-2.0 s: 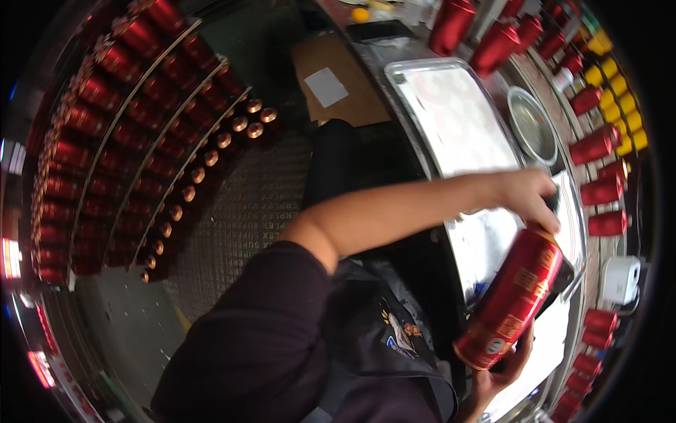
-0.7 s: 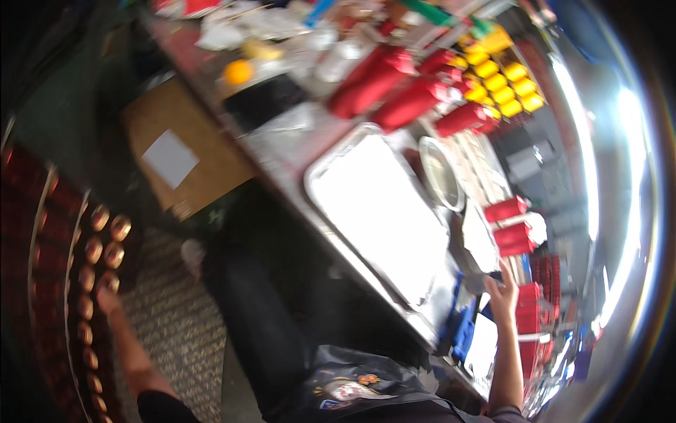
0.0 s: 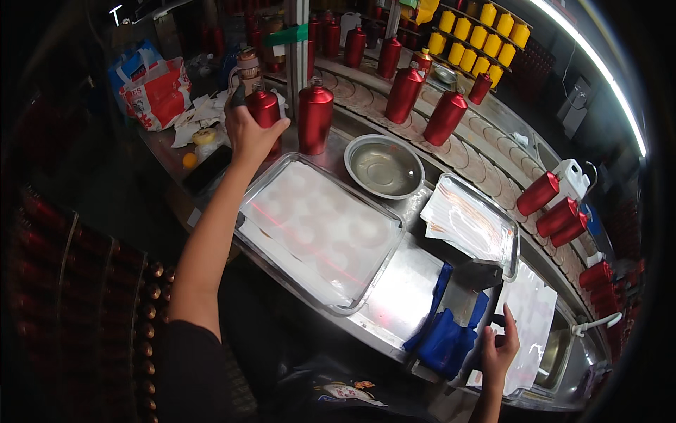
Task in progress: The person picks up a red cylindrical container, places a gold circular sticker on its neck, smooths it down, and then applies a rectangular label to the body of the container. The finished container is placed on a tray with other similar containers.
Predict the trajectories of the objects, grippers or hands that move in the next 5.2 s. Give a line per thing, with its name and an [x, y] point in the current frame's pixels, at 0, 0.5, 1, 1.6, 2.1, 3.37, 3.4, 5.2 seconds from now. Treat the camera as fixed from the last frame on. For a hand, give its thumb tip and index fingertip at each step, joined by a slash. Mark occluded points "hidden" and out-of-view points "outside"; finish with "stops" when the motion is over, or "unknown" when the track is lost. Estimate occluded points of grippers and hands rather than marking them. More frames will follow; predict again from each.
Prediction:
red metallic bottle: [265, 119] [259, 131] [323, 207] [258, 129] [259, 130] [261, 124] stops
red metallic bottle: [404, 95] [404, 95] [404, 95] [404, 95] [495, 159] [465, 275] [462, 280] [439, 289]
small blue squeegee card: hidden [483, 369] [474, 381] [502, 203] [506, 166] [503, 308] [501, 310] hidden
left hand: [285, 120]/[242, 91] [237, 91]/[227, 99] [301, 153]/[311, 159] [274, 101]/[243, 97] [277, 109]/[248, 101] [476, 264]/[478, 276] [477, 267]/[483, 284] [361, 281]/[363, 275]
right hand: [487, 331]/[506, 306] [495, 338]/[510, 319] [480, 352]/[496, 328] [499, 172]/[523, 161] [499, 139]/[511, 145] [521, 264]/[494, 257] [520, 269]/[492, 257] [461, 319]/[479, 281]

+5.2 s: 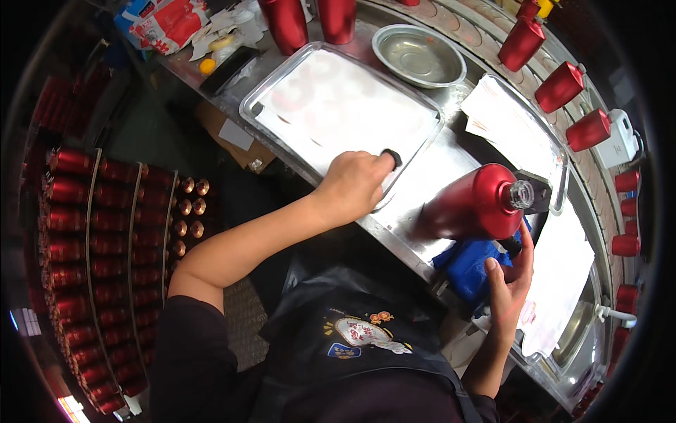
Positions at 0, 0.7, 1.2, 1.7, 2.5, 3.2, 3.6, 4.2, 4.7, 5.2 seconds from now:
translucent white cover sheet: [340, 116] [366, 16] [632, 229] [502, 400] hidden hidden hidden hidden hidden hidden
gold C-shaped sticker: hidden [325, 72] [325, 72] [325, 72] [325, 72] [322, 63] [321, 58] [316, 59] [324, 146] [459, 280]
small blue squeegee card: hidden hidden [538, 234] [477, 414] [542, 337] [522, 298] [507, 314] [443, 288] [369, 255] [435, 344]
left hand: [376, 178]/[379, 171] outside unknown
right hand: [490, 260]/[523, 217] [546, 227]/[571, 193] [584, 195]/[596, 182] [498, 410]/[493, 411] [575, 318]/[584, 309] [548, 264]/[555, 251] [535, 282]/[542, 270] [303, 151]/[301, 128] [364, 190]/[346, 180] [457, 291]/[483, 258]

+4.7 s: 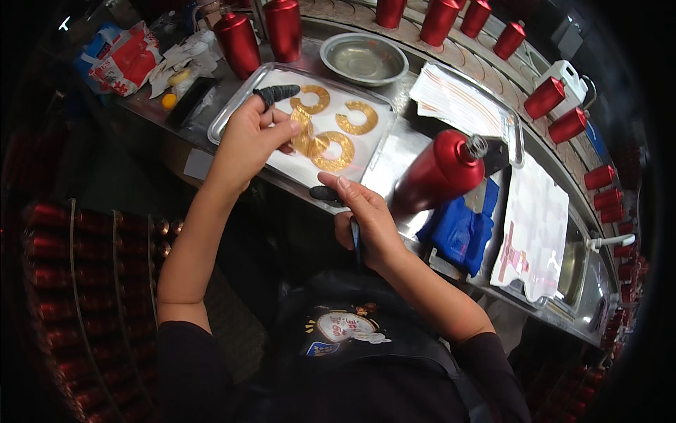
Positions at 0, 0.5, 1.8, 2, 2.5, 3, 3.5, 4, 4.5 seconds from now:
gold C-shaped sticker: [303, 132] [447, 229] [487, 202] [463, 224] [467, 243] [482, 200] [465, 171] [465, 181] [460, 183]
small blue squeegee card: [356, 241] [445, 302] [481, 260] [478, 284] [472, 310] hidden hidden hidden hidden
left hand: [297, 124]/[293, 107] [412, 215]/[404, 192] [471, 220]/[473, 171] [464, 229]/[464, 180] [472, 242]/[468, 200] [450, 202]/[439, 168] [428, 145]/[418, 115] [451, 176]/[439, 147] [452, 169]/[440, 141]
right hand: [338, 180]/[319, 179] [448, 246]/[461, 210] [493, 211]/[510, 172] [488, 230]/[474, 211] [475, 257]/[442, 265] [481, 211]/[488, 190] [467, 183]/[476, 152] [465, 190]/[471, 149] [463, 191]/[469, 151]

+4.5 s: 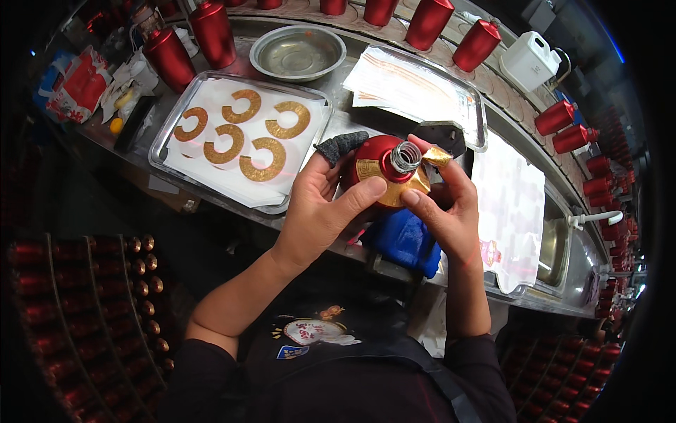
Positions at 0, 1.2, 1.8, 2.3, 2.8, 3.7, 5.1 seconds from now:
left hand: [380, 178]/[370, 142] [382, 178]/[369, 144] [385, 180]/[373, 144] [386, 182]/[371, 144] [387, 184]/[370, 147] [380, 173]/[375, 151] [392, 220]/[372, 169]
right hand: [403, 196]/[412, 145] [408, 179]/[402, 130] [417, 175]/[403, 136] [416, 169]/[403, 133] [415, 172]/[399, 137] [404, 183]/[405, 135] [406, 194]/[412, 133]

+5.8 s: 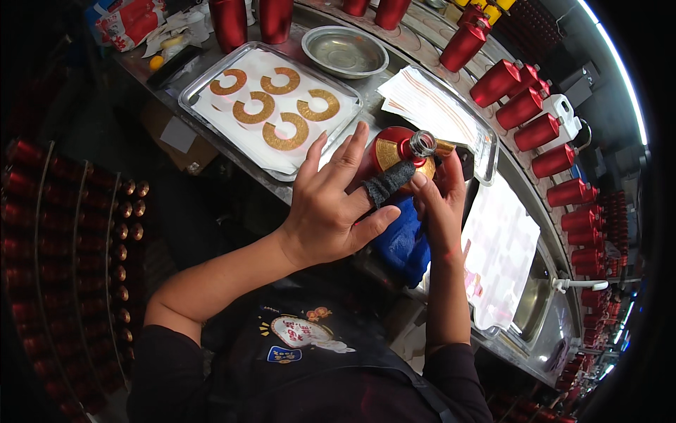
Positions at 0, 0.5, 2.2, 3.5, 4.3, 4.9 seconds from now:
red metallic bottle: [397, 159] [398, 158] [383, 173] [387, 173] [382, 162] [380, 158]
gold C-shaped sticker: [401, 161] [402, 165] [393, 168] [393, 161] [375, 158] [384, 169]
left hand: [394, 214]/[370, 186] [399, 201]/[387, 195] [383, 189]/[390, 159] [369, 164]/[380, 133] [385, 173]/[367, 112] [399, 190]/[380, 124]
right hand: [411, 174]/[422, 135] [427, 154]/[415, 133] [415, 161]/[406, 168] [416, 200]/[413, 177] [431, 149]/[422, 121] [404, 174]/[440, 133]

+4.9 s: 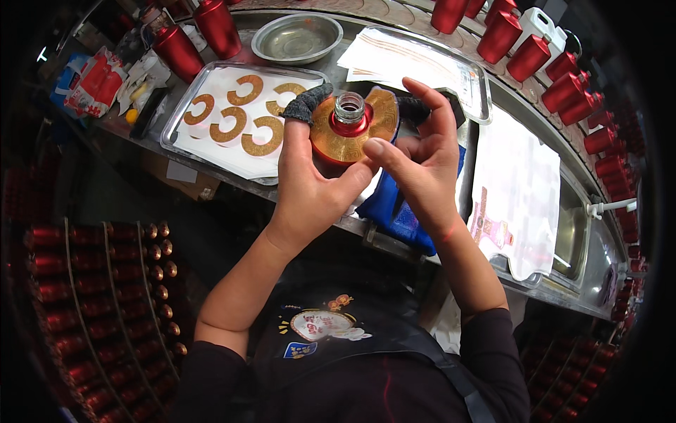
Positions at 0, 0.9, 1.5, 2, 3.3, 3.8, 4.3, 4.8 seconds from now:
small blue squeegee card: hidden hidden [407, 203] hidden hidden [418, 210] [389, 218] [389, 226]
left hand: [374, 160]/[334, 100] [377, 159]/[345, 104] [353, 170]/[355, 98] [366, 144]/[356, 111] [370, 182]/[338, 108] [353, 171]/[355, 98] [350, 152]/[364, 103] [344, 152]/[349, 103]
right hand: [375, 142]/[403, 84] [373, 122]/[381, 75] [389, 133]/[398, 87] [379, 135]/[392, 88] [369, 145]/[391, 89] [400, 133]/[398, 111] [381, 144]/[378, 127] [362, 159]/[378, 133]

